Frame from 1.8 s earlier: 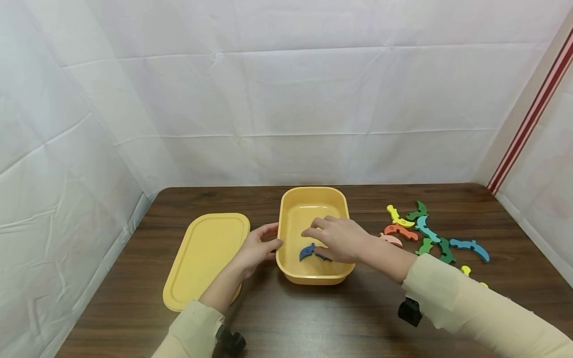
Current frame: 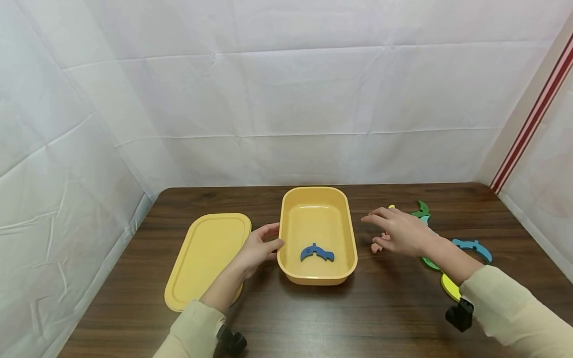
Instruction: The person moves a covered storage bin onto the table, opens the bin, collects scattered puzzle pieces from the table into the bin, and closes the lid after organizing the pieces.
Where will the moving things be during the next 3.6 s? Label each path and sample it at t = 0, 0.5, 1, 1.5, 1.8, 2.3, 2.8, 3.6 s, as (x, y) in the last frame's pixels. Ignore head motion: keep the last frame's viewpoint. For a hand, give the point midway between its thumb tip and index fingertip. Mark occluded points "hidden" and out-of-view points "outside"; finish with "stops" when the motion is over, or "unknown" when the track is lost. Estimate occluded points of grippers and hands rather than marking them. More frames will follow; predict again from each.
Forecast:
pink curved puzzle piece: (382, 242) (382, 242) (378, 246) (378, 247) (376, 249) (375, 249) (374, 242) (372, 223)

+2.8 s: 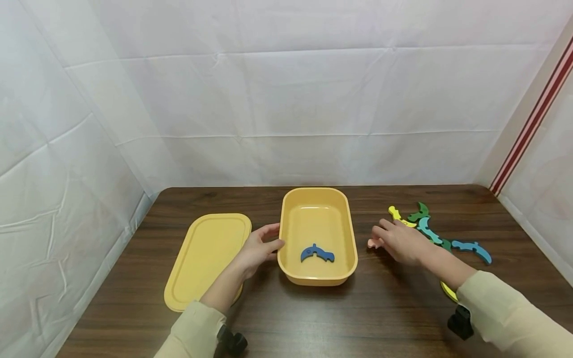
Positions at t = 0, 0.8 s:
pink curved puzzle piece: (374, 243) (372, 224)
right hand: (368, 241) (368, 223)

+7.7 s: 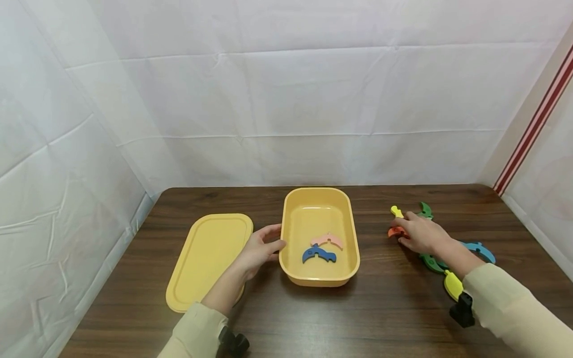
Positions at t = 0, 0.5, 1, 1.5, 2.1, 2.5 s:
orange curved puzzle piece: (396, 232) (395, 235) (394, 235) (394, 234) (391, 225) (383, 218)
right hand: (385, 231) (385, 233) (385, 233) (385, 232) (380, 221) (374, 218)

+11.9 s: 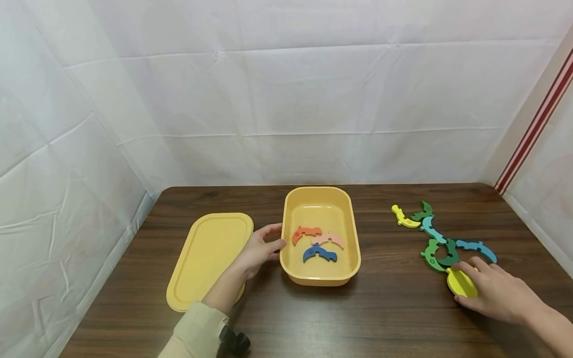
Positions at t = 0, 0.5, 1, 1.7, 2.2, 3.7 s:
yellow oval puzzle piece: (463, 283) (458, 276) (451, 264) (442, 247) (432, 236) (384, 202)
right hand: (439, 279) (433, 271) (429, 260) (421, 244) (412, 233) (369, 204)

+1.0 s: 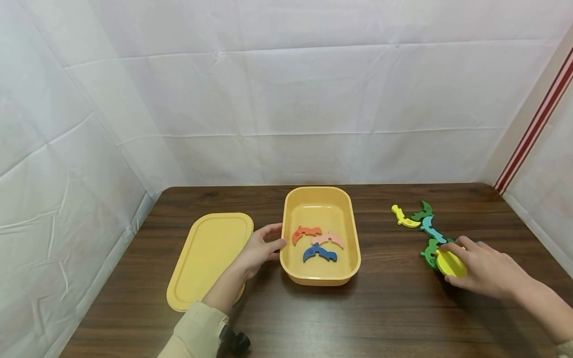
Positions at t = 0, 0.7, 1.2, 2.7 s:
yellow oval puzzle piece: (451, 264) (442, 247) (432, 235) (384, 202)
right hand: (429, 260) (421, 244) (412, 233) (369, 204)

